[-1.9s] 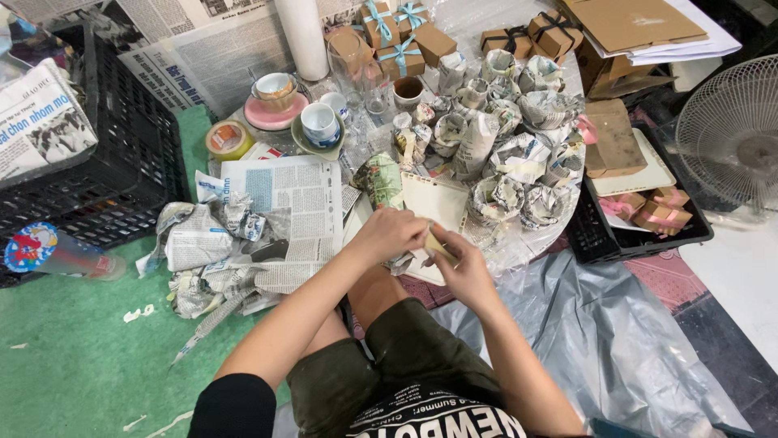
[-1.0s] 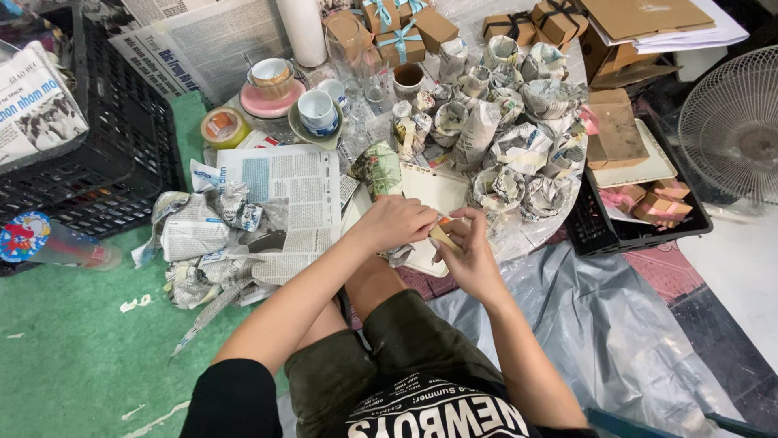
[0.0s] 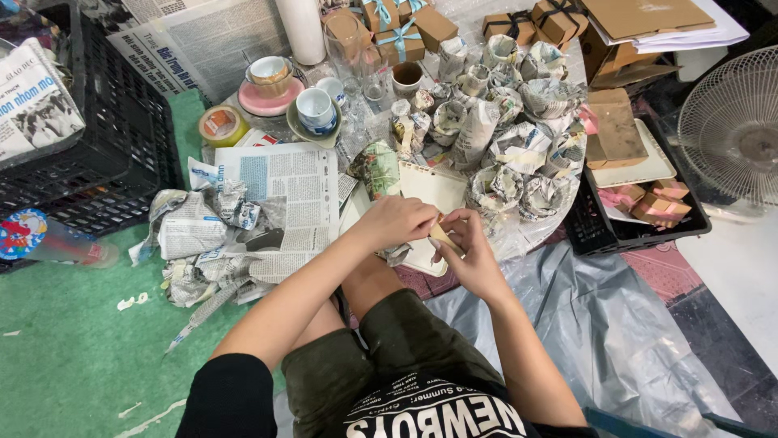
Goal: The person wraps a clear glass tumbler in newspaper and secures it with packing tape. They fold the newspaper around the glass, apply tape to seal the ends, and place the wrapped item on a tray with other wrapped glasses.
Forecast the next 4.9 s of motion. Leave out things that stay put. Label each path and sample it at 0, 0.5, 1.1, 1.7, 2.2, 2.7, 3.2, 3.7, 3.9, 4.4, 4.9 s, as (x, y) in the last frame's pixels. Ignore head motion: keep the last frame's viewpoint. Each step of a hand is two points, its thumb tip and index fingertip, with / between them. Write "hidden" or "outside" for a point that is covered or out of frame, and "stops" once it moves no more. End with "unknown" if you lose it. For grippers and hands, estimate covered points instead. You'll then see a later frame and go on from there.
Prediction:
roll of cream masking tape: (444, 235) (442, 236) (449, 254) (452, 254) (444, 268) (446, 277) (449, 282) (447, 276) (447, 275) (443, 268) (444, 257)
left hand: (430, 223)/(425, 219) (426, 203)/(436, 197) (445, 256)/(455, 240) (446, 256)/(450, 220) (445, 261)/(431, 240) (441, 256)/(427, 245) (439, 262)/(432, 254) (440, 255)/(424, 249) (435, 256)/(420, 249) (428, 240)/(415, 237) (435, 227)/(428, 230)
right hand: (436, 243)/(448, 219) (459, 237)/(459, 218) (476, 227)/(470, 213) (481, 226)/(475, 209) (456, 233)/(449, 219) (446, 240)/(429, 225) (439, 242)/(422, 234) (436, 238)/(426, 226) (436, 240)/(423, 227) (435, 233)/(423, 224) (453, 216)/(430, 220)

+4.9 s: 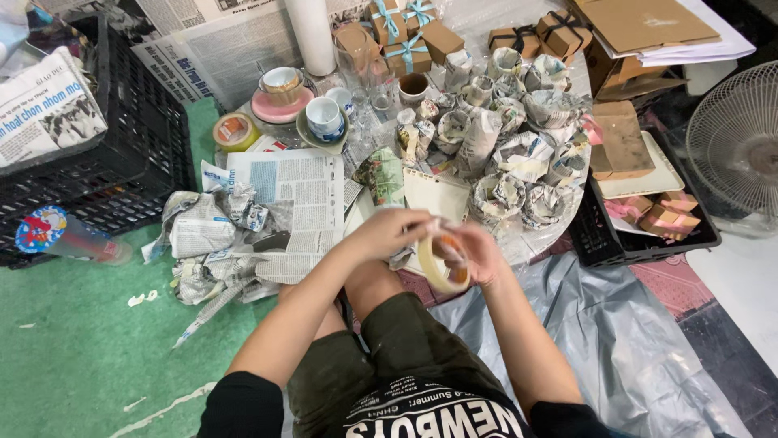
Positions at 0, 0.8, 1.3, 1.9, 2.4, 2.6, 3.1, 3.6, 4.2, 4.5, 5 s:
roll of cream masking tape: (444, 260) (489, 210) (486, 217) (464, 228) (423, 228) (414, 228) (414, 214) (433, 224) (436, 218) (424, 226) (423, 222)
newspaper-wrapped glass tumbler with green print: (387, 191) (387, 191) (387, 191) (383, 207) (376, 194) (377, 192) (375, 193) (378, 194) stops
left hand: (435, 230)/(429, 234) (407, 212)/(401, 217) (411, 230)/(404, 221) (387, 272)/(390, 240) (377, 236)/(378, 225) (382, 233)/(384, 222) (387, 222)/(376, 211) (389, 225)/(388, 219) (399, 236)/(385, 228) (397, 229)/(388, 231) (389, 236)/(385, 234)
right hand: (453, 221)/(430, 224) (459, 202)/(459, 191) (443, 218)/(454, 217) (434, 234)/(458, 214) (405, 237)/(420, 222) (396, 240)/(413, 220) (399, 224)/(416, 209) (458, 205)/(431, 203) (405, 235)/(409, 207) (395, 253)/(396, 218) (402, 253)/(399, 218)

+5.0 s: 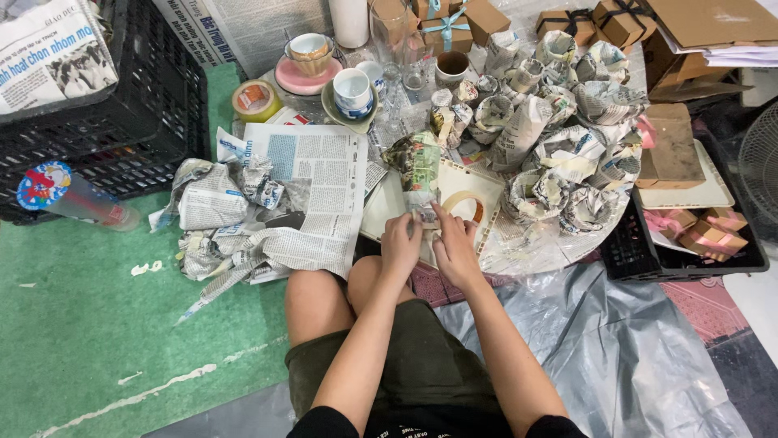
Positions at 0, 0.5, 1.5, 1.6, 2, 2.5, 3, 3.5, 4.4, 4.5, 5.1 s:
roll of cream masking tape: (462, 211) (490, 222) (455, 238) (458, 235) (453, 252) (484, 232) (466, 244) (448, 230) (485, 208) (464, 216) (454, 214)
left hand: (421, 222)/(416, 220) (405, 216)/(407, 218) (422, 220)/(418, 214) (424, 218)/(421, 212) (445, 226)/(449, 220) (444, 225)/(443, 211) (412, 258)/(418, 227) (413, 225)/(420, 212) (417, 208)/(414, 196) (418, 205)/(414, 194) (420, 202)/(415, 192)
right hand: (436, 241)/(436, 204) (454, 225)/(457, 209) (454, 225)/(450, 219) (455, 222)/(443, 221) (455, 237)/(443, 228) (478, 227)/(482, 224) (463, 220)/(463, 221) (446, 206)/(447, 212) (468, 207)/(472, 201) (458, 211)/(460, 204) (443, 208)/(449, 202)

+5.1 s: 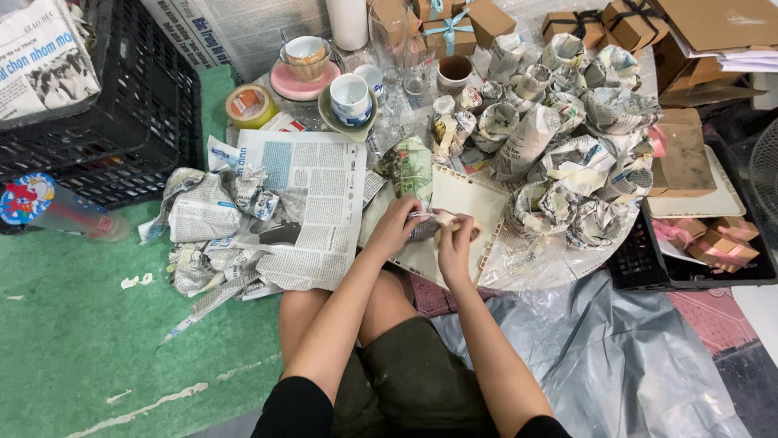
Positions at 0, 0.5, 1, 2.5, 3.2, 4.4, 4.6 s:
roll of cream masking tape: (458, 231) (465, 222) (452, 227) (446, 221) (450, 220) (447, 214) (447, 211)
left hand: (424, 220)/(419, 210) (426, 220)/(426, 209) (422, 214)/(407, 200) (408, 203)/(406, 207) (400, 205)/(394, 208) stops
right hand: (447, 225)/(454, 219) (459, 208)/(463, 207) (438, 214)/(441, 212) (424, 210)/(428, 206) (432, 212)/(436, 203) (426, 229)/(421, 213) (422, 228)/(422, 212)

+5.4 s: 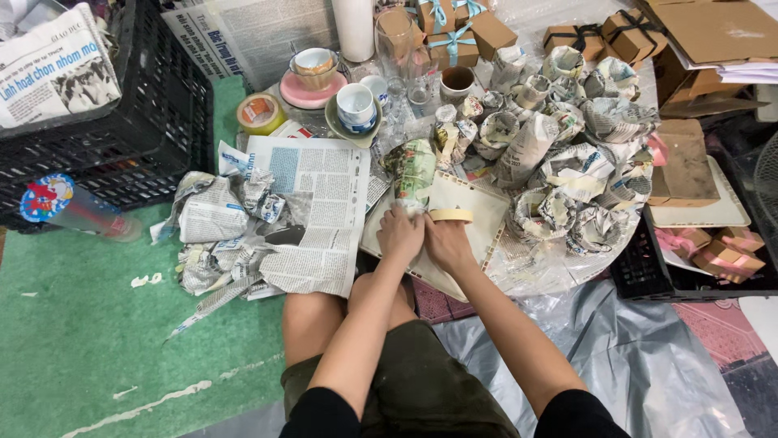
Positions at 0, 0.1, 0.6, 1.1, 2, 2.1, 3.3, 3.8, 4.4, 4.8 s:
roll of cream masking tape: (451, 217) (449, 213) (453, 207) (479, 200) (472, 230) (477, 232) (533, 209) (449, 205) hidden hidden
newspaper-wrapped glass tumbler with green print: (413, 184) (413, 181) (417, 180) (399, 175) (402, 211) (405, 211) (359, 202) (387, 209) (452, 215) (451, 215)
left hand: (419, 216)/(391, 203) (419, 210)/(392, 201) (428, 211)/(398, 209) (400, 214)/(405, 204) (423, 247)/(412, 224) (427, 247)/(413, 223) (372, 229)/(382, 218) (411, 257)/(391, 219) (445, 255)/(418, 200) (435, 221)/(427, 194)
right hand: (426, 232)/(425, 214) (428, 233)/(425, 212) (451, 202)/(457, 187) (440, 208)/(441, 198) (436, 254)/(435, 236) (441, 253)/(440, 231) (501, 217)/(503, 202) (439, 223)/(442, 199) (440, 234)/(469, 200) (438, 235)/(467, 205)

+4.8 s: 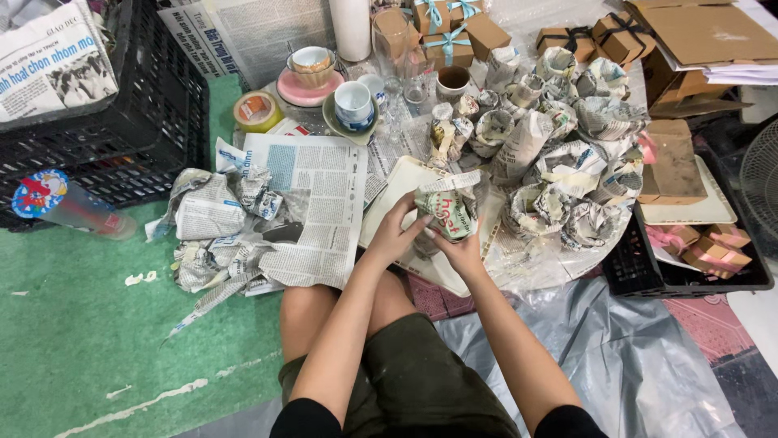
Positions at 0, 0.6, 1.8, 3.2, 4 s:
newspaper-wrapped glass tumbler with green print: (444, 213) (441, 225) (435, 226) (435, 216) (432, 217)
left hand: (428, 219)/(419, 192) (439, 222)/(447, 200) (435, 225)/(433, 217) (423, 198)/(429, 180) (421, 205)/(429, 188)
right hand: (430, 233)/(459, 203) (445, 235)/(457, 208) (449, 235)/(447, 226) (442, 222)/(443, 208) (459, 235)/(458, 221)

